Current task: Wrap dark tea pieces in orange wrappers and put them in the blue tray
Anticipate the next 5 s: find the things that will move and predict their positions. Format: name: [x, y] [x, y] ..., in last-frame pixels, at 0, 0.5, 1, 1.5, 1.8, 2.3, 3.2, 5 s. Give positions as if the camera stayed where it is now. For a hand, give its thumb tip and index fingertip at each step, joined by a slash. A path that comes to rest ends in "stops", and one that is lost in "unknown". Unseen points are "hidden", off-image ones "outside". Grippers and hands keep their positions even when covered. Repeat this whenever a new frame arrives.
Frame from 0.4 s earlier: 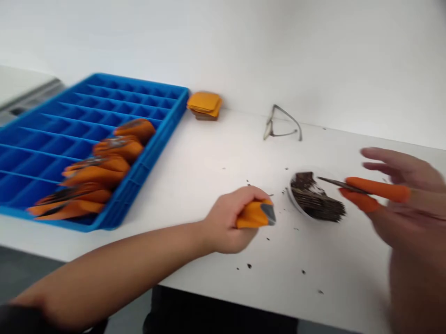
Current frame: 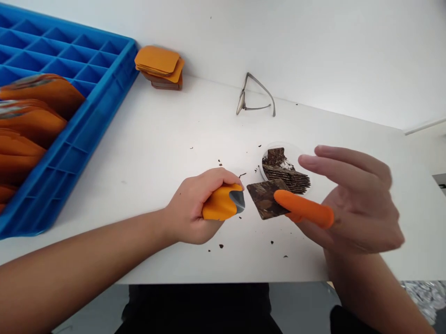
orange foil-lined wrapper: [223, 202] [223, 198] [227, 199] [230, 204] [228, 206] [234, 212] [234, 211] hidden
dark pressed tea piece: [269, 199] [262, 199] [259, 193] [252, 200] [242, 201] [249, 204] hidden hidden
left hand: [222, 206]/[240, 193] [220, 205]/[239, 184] [225, 205]/[240, 182] [227, 209]/[244, 186] [230, 215]/[246, 185] [239, 221]/[250, 191] [233, 224]/[248, 203] [254, 216]/[246, 173]
right hand: [287, 194]/[282, 206] [278, 205]/[273, 221] [274, 194]/[274, 212] [263, 210]/[269, 226] [261, 210]/[262, 202] [248, 231]/[253, 214] [258, 209]/[245, 206] unknown

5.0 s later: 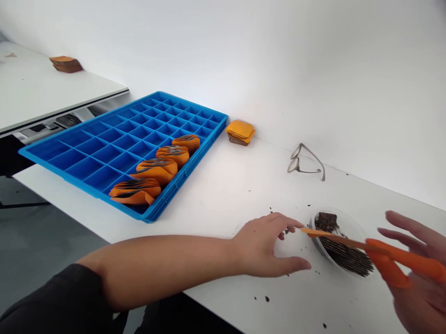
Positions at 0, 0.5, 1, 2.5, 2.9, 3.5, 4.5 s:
orange foil-lined wrapper: hidden [179, 140] [171, 132] [167, 154] [175, 154] [168, 154] [188, 139]
left hand: [316, 274]/[303, 227] [305, 268]/[312, 236] [293, 250]/[306, 230] unknown

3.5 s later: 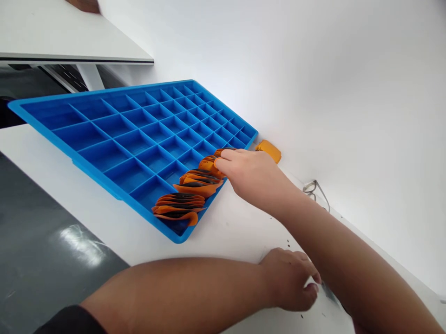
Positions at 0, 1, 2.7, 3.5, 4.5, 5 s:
orange foil-lined wrapper: [215, 164] [237, 152] hidden hidden hidden hidden
right hand: [238, 170]/[228, 177] [265, 148]/[253, 154] [268, 156]/[262, 153] [424, 294]/[427, 294] [421, 299]/[415, 296] [426, 299]/[425, 299]

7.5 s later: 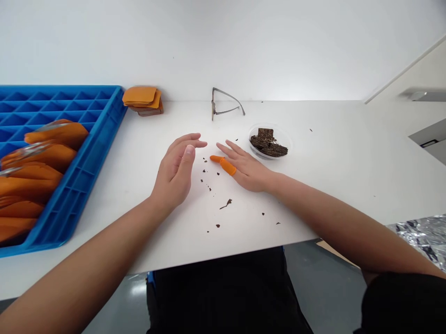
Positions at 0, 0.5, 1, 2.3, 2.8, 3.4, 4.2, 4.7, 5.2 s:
orange foil-lined wrapper: hidden hidden hidden hidden hidden hidden [150, 88] [142, 83] [191, 70]
left hand: [191, 144]/[207, 145] [189, 144]/[206, 145] [192, 145]/[207, 146] [193, 146]/[197, 143] [192, 145]/[190, 141] unknown
right hand: [221, 165]/[211, 158] [233, 176]/[218, 176] [228, 175]/[211, 183] [210, 186]/[203, 189] [224, 167]/[216, 164] [228, 165]/[225, 171] [226, 168]/[230, 175] [225, 172]/[220, 171] [231, 156]/[226, 136]

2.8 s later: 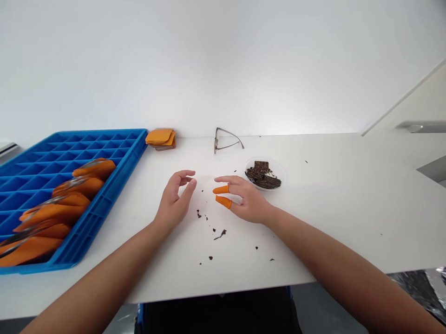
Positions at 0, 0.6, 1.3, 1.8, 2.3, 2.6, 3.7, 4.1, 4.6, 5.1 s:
orange foil-lined wrapper: hidden hidden [168, 132] [163, 128] [197, 124] [206, 173] [214, 184] [214, 183] [225, 188] [217, 193]
right hand: [219, 199]/[214, 195] [223, 197]/[221, 202] [222, 201]/[225, 207] [220, 203]/[217, 203] [225, 191]/[221, 173] [232, 183]/[238, 158] [231, 196]/[230, 170] [227, 208]/[220, 177] [228, 198]/[232, 177] [219, 204]/[221, 197]

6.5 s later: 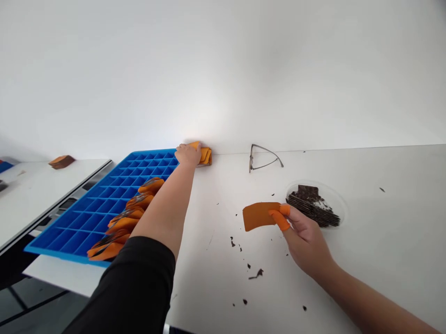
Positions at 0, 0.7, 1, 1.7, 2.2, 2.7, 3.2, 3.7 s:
orange foil-lined wrapper: [263, 215] [262, 218] [265, 223] [257, 220] [275, 217] [263, 234] [258, 246] [251, 257]
right hand: [273, 215]/[266, 212] [273, 217]/[272, 219] [279, 219]/[276, 223] [257, 232]/[258, 227] [270, 220]/[278, 227] [264, 236]/[267, 240] [269, 241]/[255, 244] [264, 253]/[249, 257]

